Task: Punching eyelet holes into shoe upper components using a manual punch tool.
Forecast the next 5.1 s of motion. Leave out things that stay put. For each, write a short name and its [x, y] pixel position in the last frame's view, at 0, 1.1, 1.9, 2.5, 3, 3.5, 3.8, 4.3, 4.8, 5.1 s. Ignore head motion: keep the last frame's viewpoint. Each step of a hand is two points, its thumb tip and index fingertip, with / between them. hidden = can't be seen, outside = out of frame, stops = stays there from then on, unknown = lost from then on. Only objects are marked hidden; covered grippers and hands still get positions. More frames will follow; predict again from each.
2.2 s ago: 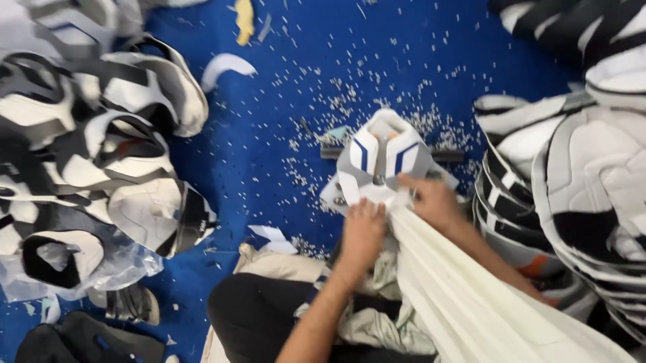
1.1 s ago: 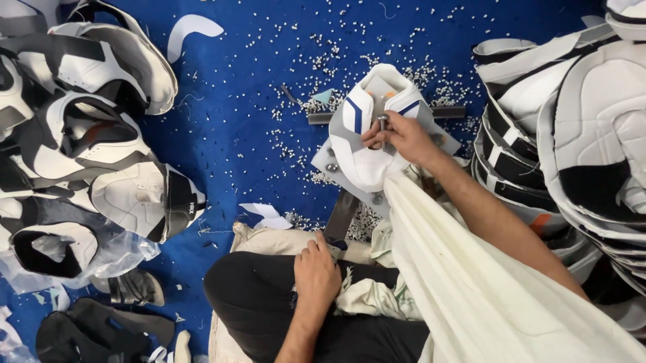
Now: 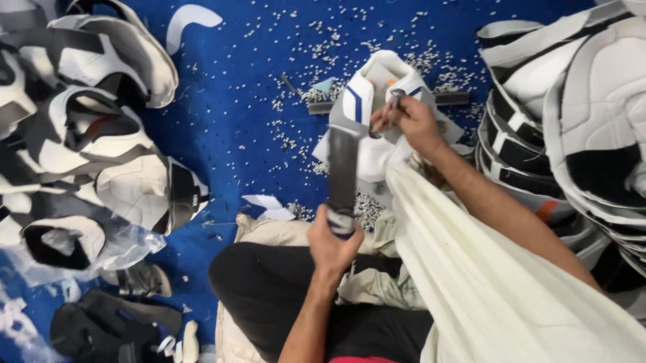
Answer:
small metal hole punch: [394, 105] hidden [395, 77] [399, 74] [418, 57] [358, 113] [366, 109] [363, 116] [360, 123] [369, 84]
flat metal striking bar with wrapped handle: [342, 182] [370, 167] [343, 215] [343, 232] [337, 186] outside [335, 191] [347, 177] [348, 181] [319, 202]
left hand: [358, 225]/[340, 216] [367, 214]/[350, 207] [368, 218]/[338, 203] [367, 240]/[334, 222] [352, 220]/[333, 213] [344, 263]/[317, 254] [351, 220]/[331, 215] [352, 214]/[334, 208] [350, 207]/[333, 204] [352, 213]/[325, 205]
right hand: [386, 116]/[380, 118] [383, 124]/[372, 118] [391, 79]/[384, 81] [397, 66]/[393, 77] [405, 60]/[401, 64] [356, 120]/[348, 120] [364, 106]/[358, 110] [360, 128]/[349, 121] [365, 122]/[353, 113] [366, 86]/[361, 89]

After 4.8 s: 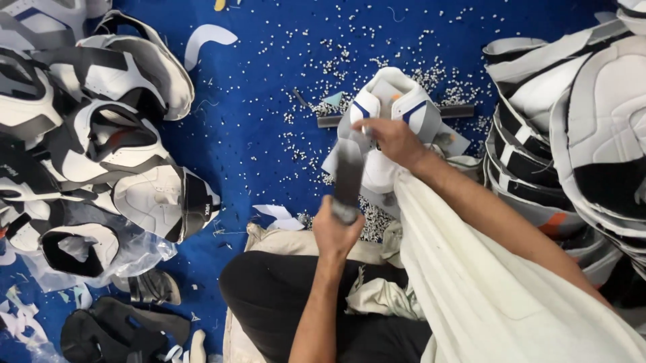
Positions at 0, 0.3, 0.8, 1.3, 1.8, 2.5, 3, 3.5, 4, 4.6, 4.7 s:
small metal hole punch: [366, 131] [375, 93] [378, 85] [385, 75] [407, 74] hidden hidden outside hidden hidden hidden
flat metal striking bar with wrapped handle: [348, 182] [315, 197] [314, 195] [333, 175] [349, 203] [354, 233] stops
white and grey shoe upper with blue stripes: [388, 123] [388, 123] [388, 123] [388, 123] [388, 123] [339, 60] [65, 103] stops
black and white shoe upper: hidden hidden hidden hidden hidden hidden [532, 18] outside [338, 167] [385, 116] [385, 118]
left hand: [356, 212]/[339, 209] [356, 217]/[331, 209] [355, 220]/[326, 214] [359, 219]/[336, 209] [348, 250]/[321, 237] [308, 106]/[294, 102] [344, 208]/[341, 201] [353, 208]/[352, 203] [356, 171]/[316, 132] [356, 151]/[369, 138] [368, 168]/[376, 156]
right hand: [371, 130]/[360, 121] [373, 95]/[368, 99] [374, 86]/[369, 90] [381, 74]/[375, 78] [408, 74]/[400, 77] [505, 45]/[506, 43] [498, 33]/[499, 32] outside [381, 141]/[381, 119] [416, 131]/[400, 114] [412, 161]/[397, 138]

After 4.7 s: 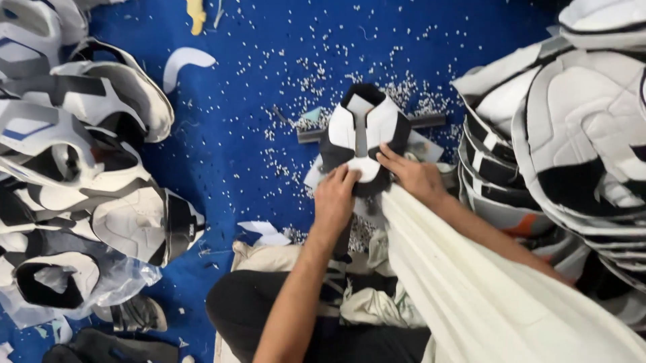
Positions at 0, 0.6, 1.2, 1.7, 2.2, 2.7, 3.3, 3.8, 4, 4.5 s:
small metal hole punch: hidden [376, 125] [361, 137] [370, 140] [362, 142] [367, 125] [367, 128] [367, 131] [383, 97] [398, 82]
flat metal striking bar with wrapped handle: [340, 252] [340, 233] [307, 227] [339, 195] [301, 290] [314, 268] [359, 175] [345, 193] [346, 177] [337, 182]
left hand: [350, 186]/[358, 174] [365, 261]/[349, 229] [331, 281]/[296, 238] [356, 231]/[337, 222] [351, 240]/[324, 235] [353, 230]/[330, 220] [359, 221]/[341, 209] [352, 216]/[338, 211] [357, 224]/[337, 215] [352, 220]/[335, 215]
right hand: [393, 177]/[377, 155] [372, 135]/[368, 135] [364, 146]/[357, 148] [368, 142]/[360, 141] [368, 145]/[356, 143] [371, 130]/[361, 131] [366, 135]/[358, 128] [369, 128]/[358, 124] [374, 104]/[370, 105] [383, 90]/[379, 91]

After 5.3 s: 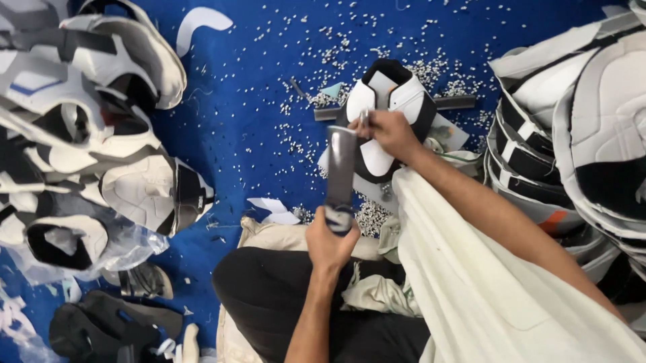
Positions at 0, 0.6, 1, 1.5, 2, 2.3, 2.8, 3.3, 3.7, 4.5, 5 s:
small metal hole punch: [364, 121] [374, 102] hidden hidden hidden [372, 80] [433, 58] [524, 32] [408, 135] [397, 17] [392, 57]
flat metal striking bar with wrapped handle: [340, 179] [339, 177] [348, 169] [351, 169] [351, 164] outside [342, 239] [345, 229] stops
black and white shoe upper: [386, 119] [386, 119] [386, 119] [386, 119] [386, 119] [386, 119] [386, 119] [379, 44] hidden hidden hidden
white and grey shoe upper with blue stripes: hidden hidden hidden hidden hidden hidden [537, 77] [521, 62] [386, 67] [366, 23] [377, 106]
left hand: [356, 220]/[336, 213] [352, 218]/[334, 211] [354, 212]/[336, 201] [359, 206]/[341, 196] [354, 201]/[339, 190] [346, 228]/[315, 214] [324, 252]/[297, 244] [333, 71]/[319, 58] [382, 190]/[343, 147] [330, 41]/[337, 15] [360, 164]/[375, 141]
right hand: [362, 125]/[358, 119] [366, 112]/[359, 114] [362, 127]/[352, 121] [372, 112]/[360, 107] [366, 112]/[356, 101] [365, 82]/[364, 81] [430, 56]/[419, 53] [516, 48]/[526, 31] [399, 134]/[394, 122] [380, 51]/outside [410, 148]/[400, 128]

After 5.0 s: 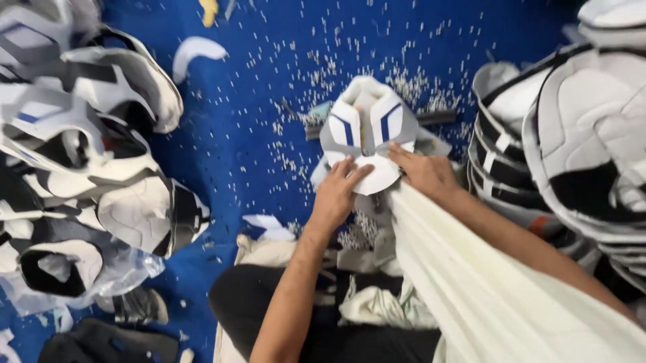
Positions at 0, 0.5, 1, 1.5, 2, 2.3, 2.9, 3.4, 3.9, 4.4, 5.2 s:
small metal hole punch: [381, 88] [378, 116] [376, 139] [371, 150] [389, 135] [378, 132] [376, 133] [371, 122] [378, 115] [386, 107] [356, 139]
flat metal striking bar with wrapped handle: [327, 277] [328, 244] [328, 224] [324, 228] [346, 199] [260, 319] [304, 296] [312, 266] [301, 261] [299, 221] [287, 233]
white and grey shoe upper with blue stripes: [367, 133] [362, 144] [369, 147] stops
left hand: [353, 187]/[367, 166] [352, 212]/[370, 188] [344, 266]/[322, 231] [350, 285]/[313, 238] [360, 239]/[344, 229] [351, 261]/[320, 250] [356, 239]/[337, 236] [351, 229]/[336, 227] [354, 230]/[322, 220] [356, 247]/[323, 239] [336, 268]/[310, 258]
right hand: [401, 172]/[391, 152] [396, 182]/[384, 166] [373, 147]/[370, 149] [372, 154]/[363, 151] [380, 139]/[375, 137] [377, 140]/[371, 142] [373, 137]/[368, 139] [374, 129]/[368, 131] [378, 121]/[370, 123] [383, 102]/[378, 108] [352, 147]/[345, 146]

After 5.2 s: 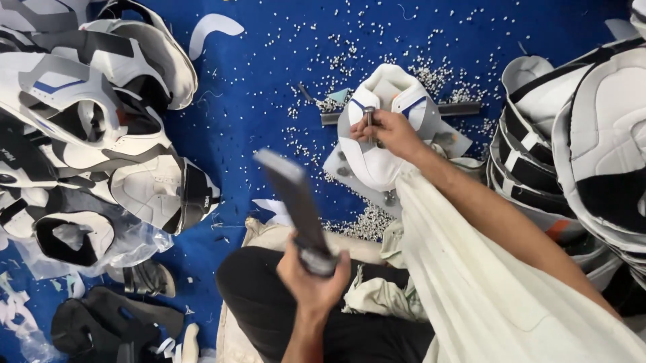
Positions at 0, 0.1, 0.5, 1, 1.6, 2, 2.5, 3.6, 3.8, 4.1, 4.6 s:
small metal hole punch: [369, 121] [365, 124] [375, 119] [367, 124] [368, 119] [369, 116] [367, 108] hidden hidden [507, 82] hidden
flat metal striking bar with wrapped handle: [298, 212] [240, 295] [335, 187] [299, 300] [354, 174] [332, 222] [319, 217] [342, 237] [342, 237] [342, 237] hidden
white and grey shoe upper with blue stripes: [385, 127] [385, 127] [385, 127] [385, 127] [385, 127] [385, 127] [385, 127] [385, 127] [377, 110] outside hidden
white shoe upper with black heel: hidden hidden hidden hidden hidden hidden hidden hidden [513, 66] [522, 72] [342, 131]
left hand: [345, 251]/[319, 239] [342, 282]/[308, 258] [356, 226]/[337, 220] [350, 236]/[326, 229] [362, 214]/[344, 210] [357, 213]/[343, 211] [351, 207]/[335, 203] [341, 210]/[317, 188] [359, 131]/[338, 124] [281, 114]/[272, 109] [348, 192]/[326, 154]
right hand: [365, 130]/[358, 129] [364, 132]/[357, 130] [370, 127]/[362, 123] [368, 128]/[360, 125] [371, 131]/[363, 129] [374, 115]/[363, 113] [370, 108]/[361, 106] [484, 64]/[496, 58] [474, 107]/[493, 97] [498, 89]/[506, 78] [388, 175]/[371, 165]

